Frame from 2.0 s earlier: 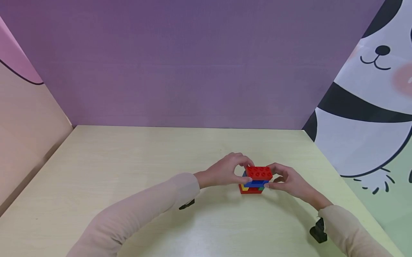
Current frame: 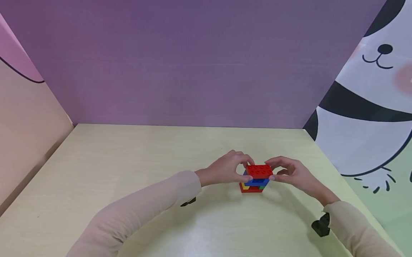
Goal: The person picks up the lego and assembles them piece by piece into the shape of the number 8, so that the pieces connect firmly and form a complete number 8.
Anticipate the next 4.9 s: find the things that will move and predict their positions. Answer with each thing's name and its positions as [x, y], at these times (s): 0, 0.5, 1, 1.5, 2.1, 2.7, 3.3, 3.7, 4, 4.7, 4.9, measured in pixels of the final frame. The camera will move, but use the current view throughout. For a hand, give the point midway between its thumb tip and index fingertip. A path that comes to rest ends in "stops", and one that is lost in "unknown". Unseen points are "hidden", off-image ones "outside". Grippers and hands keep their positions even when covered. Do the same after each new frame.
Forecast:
red lego brick: [259, 171] [259, 172] [259, 172] [259, 172] [259, 172] [260, 172] [259, 173] [259, 172] [258, 168] [254, 159] [253, 158]
multicolored lego assembly: [254, 184] [254, 185] [254, 184] [254, 184] [254, 185] [254, 184] [254, 185] [254, 185] [254, 182] [253, 176] [253, 175]
left hand: [258, 171] [259, 171] [258, 171] [259, 172] [258, 172] [258, 172] [258, 172] [258, 171] [257, 167] [254, 161] [254, 160]
right hand: [274, 168] [274, 169] [274, 169] [274, 169] [274, 169] [274, 169] [274, 169] [273, 169] [272, 165] [268, 157] [267, 156]

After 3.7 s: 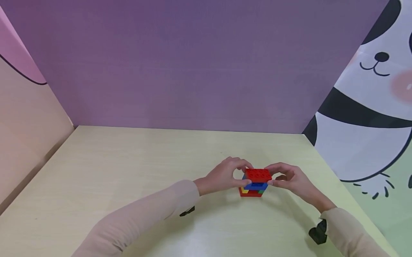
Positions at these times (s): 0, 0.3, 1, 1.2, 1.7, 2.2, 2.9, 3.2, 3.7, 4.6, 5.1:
red lego brick: [259, 176] [258, 171] [254, 163] [253, 161] [254, 162] [256, 166] [255, 165] [253, 163] [253, 160] [250, 159] [248, 159]
multicolored lego assembly: [254, 188] [253, 186] [252, 179] [252, 178] [253, 179] [254, 182] [253, 181] [253, 179] [252, 177] stops
left hand: [257, 175] [256, 171] [254, 165] [254, 164] [254, 165] [256, 168] [255, 167] [254, 165] [252, 163] [251, 164] [249, 165]
right hand: [273, 172] [272, 169] [268, 161] [267, 160] [268, 160] [270, 164] [268, 167] [267, 166] [266, 164] stops

